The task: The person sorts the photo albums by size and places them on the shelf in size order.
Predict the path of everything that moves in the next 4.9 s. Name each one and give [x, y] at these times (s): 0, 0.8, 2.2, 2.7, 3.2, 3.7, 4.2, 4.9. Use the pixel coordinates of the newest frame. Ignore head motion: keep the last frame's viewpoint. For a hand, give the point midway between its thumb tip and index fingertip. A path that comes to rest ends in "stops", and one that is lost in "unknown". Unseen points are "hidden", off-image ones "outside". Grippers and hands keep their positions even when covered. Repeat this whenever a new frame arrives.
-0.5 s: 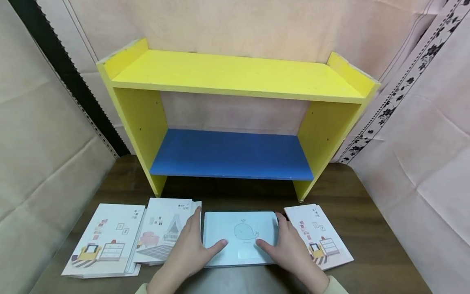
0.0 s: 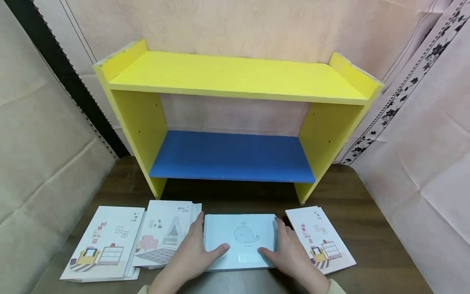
stack of light blue whale albums: [241, 240] [242, 242] [230, 228] [231, 221] [234, 207] [233, 172] [243, 138] [245, 111]
left hand: [212, 228] [220, 228] [198, 219] [194, 213] [196, 219] [183, 192] [189, 165] [185, 135]
right hand: [265, 233] [265, 231] [265, 227] [264, 227] [272, 211] [272, 191] [280, 168] [299, 141]

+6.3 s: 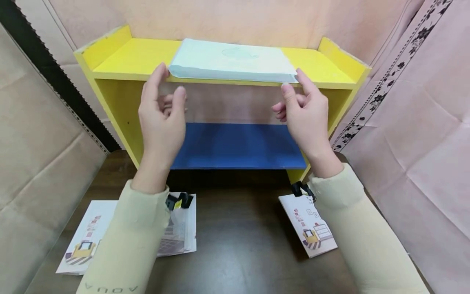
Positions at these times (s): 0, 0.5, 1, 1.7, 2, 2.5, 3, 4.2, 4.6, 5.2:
stack of white albums with yellow armchair cover: [309, 224] [309, 224] [309, 224] [309, 224] [309, 224] [309, 224] [301, 221] [287, 228] [284, 227] [278, 217]
left hand: [173, 77] [188, 167] [226, 212] [240, 221] [249, 215] [273, 221] [274, 225] [271, 233] [269, 234] [264, 224]
right hand: [288, 77] [280, 169] [293, 210] [295, 211] [306, 206] [319, 207] [316, 209] [307, 216] [304, 217] [302, 208]

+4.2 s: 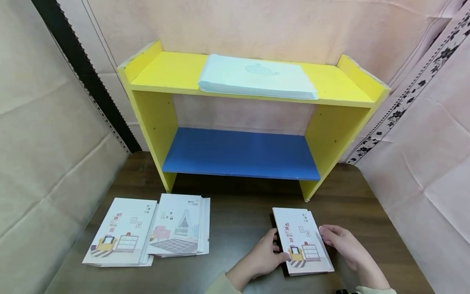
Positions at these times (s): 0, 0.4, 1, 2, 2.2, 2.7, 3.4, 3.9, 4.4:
stack of white albums with yellow armchair cover: [303, 240] [302, 240] [297, 233] [287, 205] [284, 203] [280, 196] [279, 193] [283, 187] [289, 182]
left hand: [282, 242] [280, 243] [275, 232] [272, 218] [271, 215] [266, 209] [264, 203] [265, 201] [270, 196]
right hand: [318, 228] [315, 229] [314, 219] [305, 195] [303, 194] [298, 194] [292, 215] [298, 210] [307, 205]

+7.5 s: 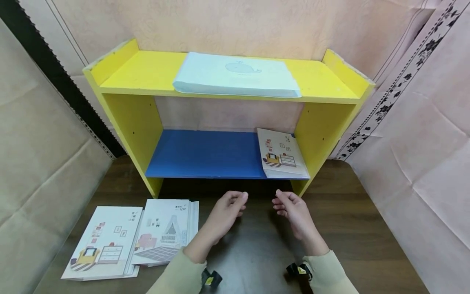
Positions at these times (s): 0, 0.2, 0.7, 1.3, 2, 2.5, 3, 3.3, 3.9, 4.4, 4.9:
stack of white albums with pink armchair cover: [165, 231] [165, 231] [165, 231] [165, 231] [165, 231] [175, 232] [183, 231] [187, 233] [209, 229] [222, 214] [220, 200]
left hand: [244, 195] [226, 200] [194, 210] [168, 209] [154, 217] [160, 220] [168, 219] [171, 218] [189, 216] [206, 217] [204, 203]
right hand: [275, 194] [265, 198] [237, 212] [220, 218] [208, 225] [203, 227] [210, 227] [209, 231] [220, 219] [234, 206] [238, 206]

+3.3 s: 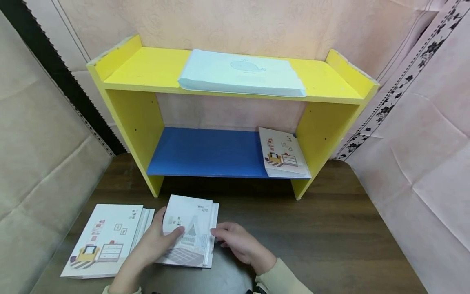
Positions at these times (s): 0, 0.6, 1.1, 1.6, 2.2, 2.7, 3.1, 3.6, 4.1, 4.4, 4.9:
stack of white albums with pink armchair cover: [188, 231] [211, 228] [224, 213] [222, 198] [226, 187] [231, 181] [234, 178] [238, 171] [238, 164] [238, 161] [240, 153]
left hand: [172, 216] [190, 215] [207, 215] [206, 202] [209, 198] [212, 200] [215, 194] [220, 187] [221, 180] [221, 175] [222, 166]
right hand: [210, 229] [221, 217] [236, 204] [239, 205] [242, 203] [246, 199] [249, 196] [253, 190] [251, 183] [250, 181] [249, 175]

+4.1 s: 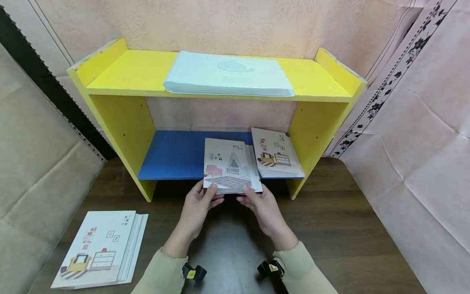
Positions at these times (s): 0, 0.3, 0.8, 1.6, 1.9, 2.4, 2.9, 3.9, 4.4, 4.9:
stack of white albums with pink armchair cover: [231, 166] [231, 162] [232, 154] stops
stack of white albums with yellow armchair cover: [98, 249] [98, 249] [98, 249] [98, 249] [98, 249] [98, 249] [98, 249] [98, 249] [111, 247] [118, 248]
left hand: [214, 182] [214, 178] [215, 168] [213, 171] [204, 182] [171, 204] [142, 213] [95, 232] [100, 233] [103, 231]
right hand: [245, 185] [243, 182] [242, 177] [239, 181] [226, 192] [203, 208] [171, 219] [149, 238] [148, 239] [147, 241]

